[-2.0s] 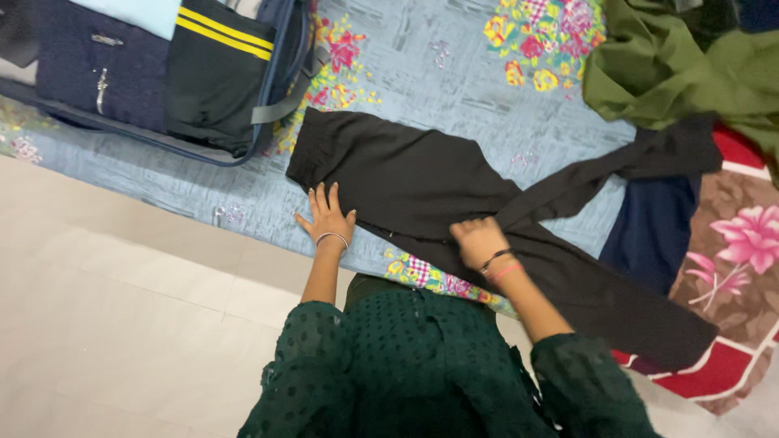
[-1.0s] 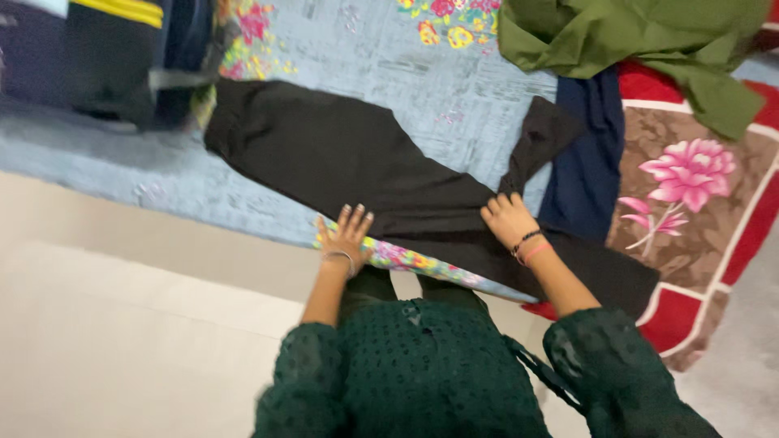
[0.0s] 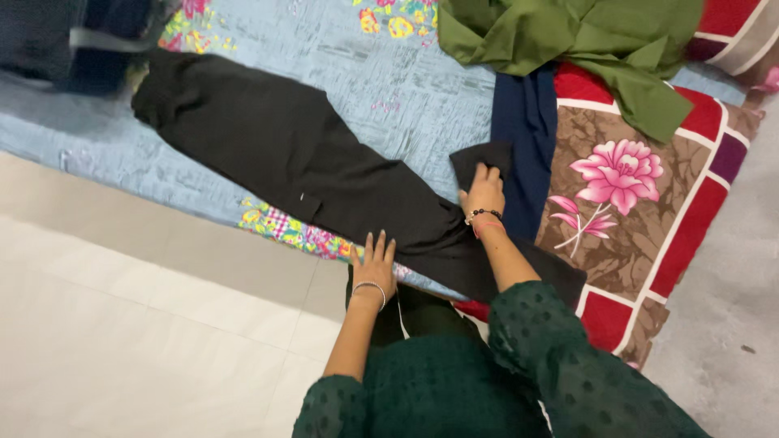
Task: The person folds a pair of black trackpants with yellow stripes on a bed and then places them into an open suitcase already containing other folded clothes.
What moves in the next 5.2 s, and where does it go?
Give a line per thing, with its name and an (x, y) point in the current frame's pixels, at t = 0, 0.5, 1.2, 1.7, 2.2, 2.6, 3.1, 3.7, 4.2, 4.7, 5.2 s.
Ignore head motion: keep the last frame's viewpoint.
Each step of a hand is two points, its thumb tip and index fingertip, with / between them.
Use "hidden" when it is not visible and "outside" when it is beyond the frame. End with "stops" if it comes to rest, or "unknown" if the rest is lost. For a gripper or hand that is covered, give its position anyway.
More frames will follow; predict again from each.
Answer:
plain black trackpants: (347, 185) (344, 189) (355, 193) (362, 193) (362, 196) (366, 196) (354, 192) (275, 169) (257, 141) (256, 149) (267, 153)
left hand: (392, 275)/(391, 240) (389, 268)/(387, 243) (421, 254)/(417, 259) (428, 264)/(411, 257) (472, 309)/(470, 286) (539, 291)/(531, 262) (478, 252)/(485, 233) (281, 174)/(283, 147) (166, 95)/(163, 75) (184, 142)/(142, 142) (185, 150)/(187, 158)
right hand: (463, 193)/(480, 170) (555, 269)/(578, 252) (573, 305)/(584, 302) (587, 288)/(604, 283) (578, 285)/(596, 289) (557, 287)/(568, 287) (499, 261)/(506, 234) (361, 207)/(359, 195) (334, 210)/(336, 203) (344, 218)/(345, 221) (343, 214)/(347, 210)

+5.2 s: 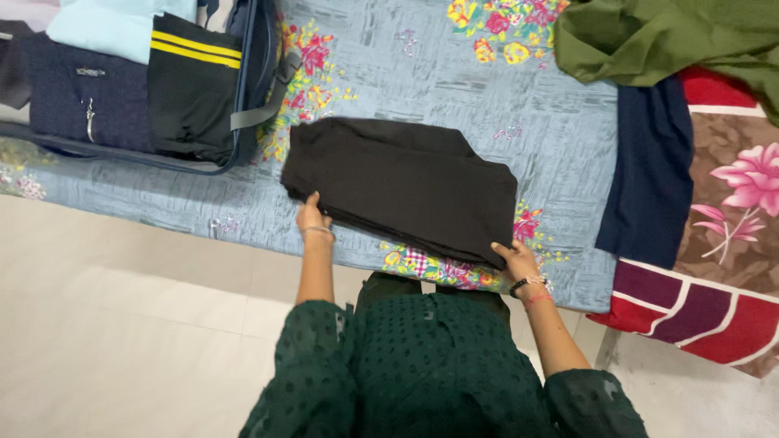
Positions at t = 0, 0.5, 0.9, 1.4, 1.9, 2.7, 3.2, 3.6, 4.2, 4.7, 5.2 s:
plain black trackpants: (404, 189) (434, 200) (441, 197) (463, 194) (475, 203) (446, 196) (445, 189) (435, 195) stops
left hand: (318, 191)/(318, 197) (328, 185)/(318, 187) (351, 196)/(341, 174) (401, 213)/(390, 170) (476, 240)/(470, 193) (454, 223)/(460, 193) (405, 218)/(411, 215) (395, 223)/(387, 213) (417, 230)/(391, 245) (445, 243)/(426, 257) (405, 224)/(395, 228)
right hand: (493, 245)/(492, 239) (521, 246)/(544, 227) (419, 215)/(422, 187) (412, 176)/(411, 159) (529, 229)/(542, 217) (455, 229)/(478, 180) (408, 216)/(427, 170) (479, 166)/(480, 150) (479, 145)/(479, 145) (485, 150)/(483, 146) (423, 139)/(430, 138)

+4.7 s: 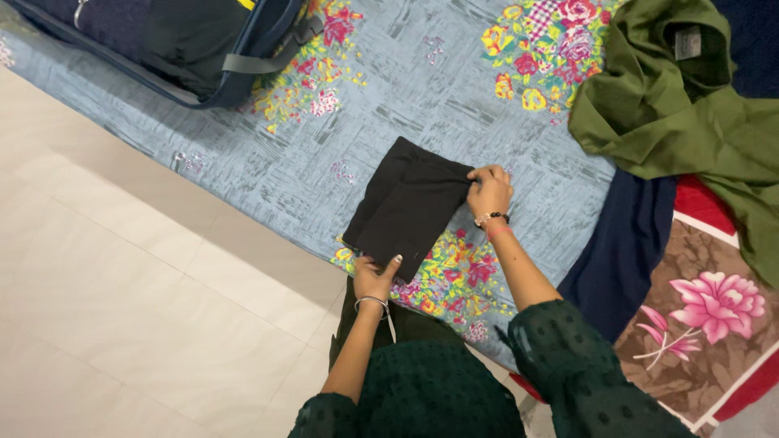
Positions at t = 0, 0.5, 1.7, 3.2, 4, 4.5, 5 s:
left hand: (398, 260)/(376, 266) (366, 228)/(355, 229) (404, 218)/(379, 192) (389, 243)/(370, 223) (375, 258)/(378, 244) (401, 219)/(390, 183) (406, 221)/(391, 186)
right hand: (470, 184)/(470, 180) (411, 152)/(419, 154) (483, 158)/(489, 142) (418, 178)/(398, 166) (450, 250)/(443, 241) (402, 207)/(410, 178) (430, 208)/(453, 177)

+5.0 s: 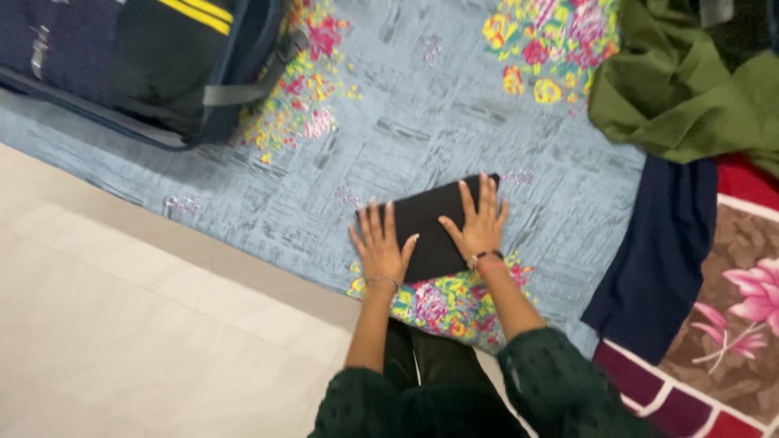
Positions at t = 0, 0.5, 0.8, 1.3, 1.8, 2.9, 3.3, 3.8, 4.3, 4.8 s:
plain black trackpants: (428, 229) (425, 233) (405, 268) (274, 258) (157, 192) outside outside outside outside outside
left hand: (417, 236)/(396, 202) (394, 236)/(354, 239) (368, 251)/(351, 257) (233, 238)/(229, 242) (108, 185)/(102, 177) outside outside outside outside outside
right hand: (441, 218)/(462, 183) (462, 218)/(479, 214) (448, 255)/(444, 253) (324, 260)/(329, 241) (224, 201)/(239, 176) outside outside outside outside outside

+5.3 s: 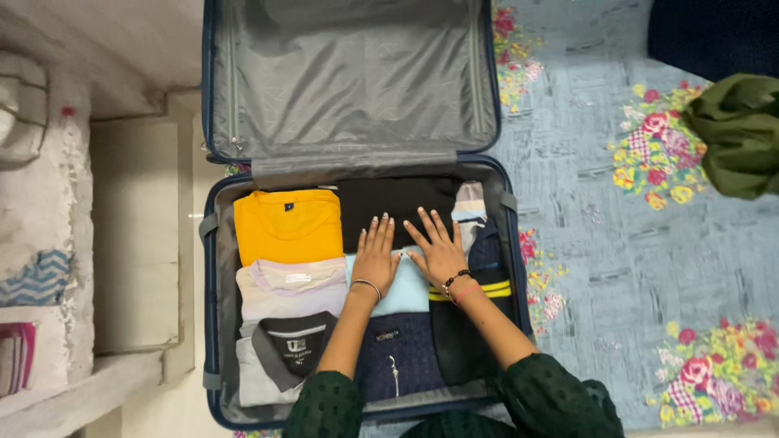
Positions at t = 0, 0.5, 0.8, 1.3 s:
left hand: (401, 252)/(389, 218) (442, 323)/(444, 284) (529, 394)/(543, 359) outside/(725, 437)
right hand: (408, 254)/(406, 222) (444, 328)/(455, 289) (526, 395)/(548, 358) outside

